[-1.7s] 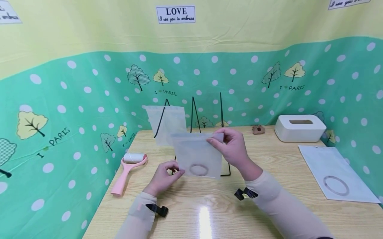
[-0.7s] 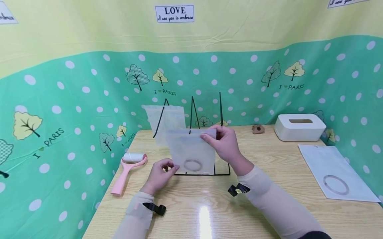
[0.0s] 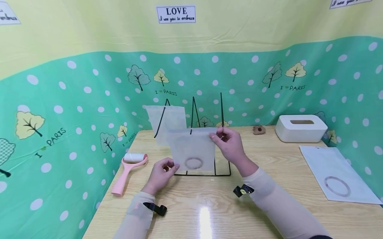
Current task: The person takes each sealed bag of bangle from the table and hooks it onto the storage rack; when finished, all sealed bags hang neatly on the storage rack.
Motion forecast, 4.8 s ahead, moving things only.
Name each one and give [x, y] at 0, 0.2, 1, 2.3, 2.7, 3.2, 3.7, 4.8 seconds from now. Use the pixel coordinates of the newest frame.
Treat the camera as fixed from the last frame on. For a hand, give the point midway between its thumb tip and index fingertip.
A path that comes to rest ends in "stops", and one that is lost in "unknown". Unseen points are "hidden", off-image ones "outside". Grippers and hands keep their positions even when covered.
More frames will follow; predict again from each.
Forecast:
translucent bag with bangle: [192, 150] [192, 148] [192, 140] [194, 128] stops
left hand: [175, 167] [174, 165] [173, 155] [175, 141] [176, 139] [176, 139] [176, 139] [174, 143]
right hand: [210, 137] [209, 135] [209, 124] [209, 111] [209, 110] [210, 110] [210, 111] [215, 116]

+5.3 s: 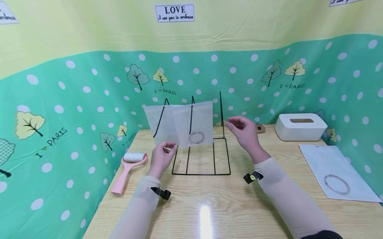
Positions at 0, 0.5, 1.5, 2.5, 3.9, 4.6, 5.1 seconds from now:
translucent bag with bangle: [336, 171] [336, 171] [336, 171] [336, 171] [336, 171] [330, 171] [326, 175]
left hand: [173, 147] [172, 155] [173, 167] stops
right hand: [226, 121] [242, 126] [281, 124] [311, 131] [324, 143] [323, 148] [317, 152]

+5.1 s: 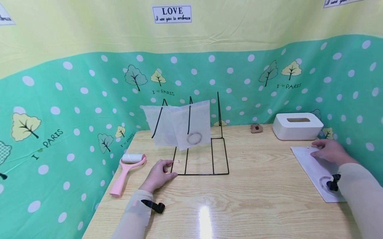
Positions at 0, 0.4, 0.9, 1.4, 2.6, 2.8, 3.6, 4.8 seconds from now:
translucent bag with bangle: [321, 172] [316, 174] [311, 181] [309, 181] [282, 148] [279, 145] hidden [260, 148]
right hand: [314, 151] [309, 152] [304, 155] [303, 153] [308, 133] [309, 129] [310, 127] [289, 126]

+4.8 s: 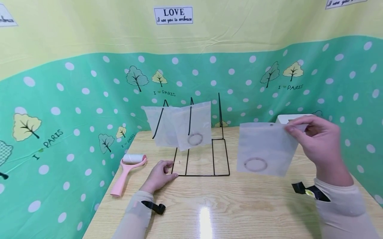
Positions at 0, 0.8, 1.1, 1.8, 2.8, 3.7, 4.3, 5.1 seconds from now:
translucent bag with bangle: [267, 149] [252, 149] [247, 148] [236, 147] [223, 149] [220, 147] [220, 140] [219, 130]
left hand: [173, 169] [173, 169] [174, 168] [189, 167] [201, 169] [199, 166] [199, 161] [200, 149]
right hand: [291, 127] [272, 125] [265, 125] [252, 125] [238, 127] [234, 125] [232, 118] [231, 108]

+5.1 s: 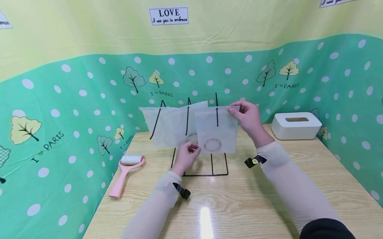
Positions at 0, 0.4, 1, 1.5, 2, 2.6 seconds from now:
left hand: [198, 149] [198, 145] [198, 141] stops

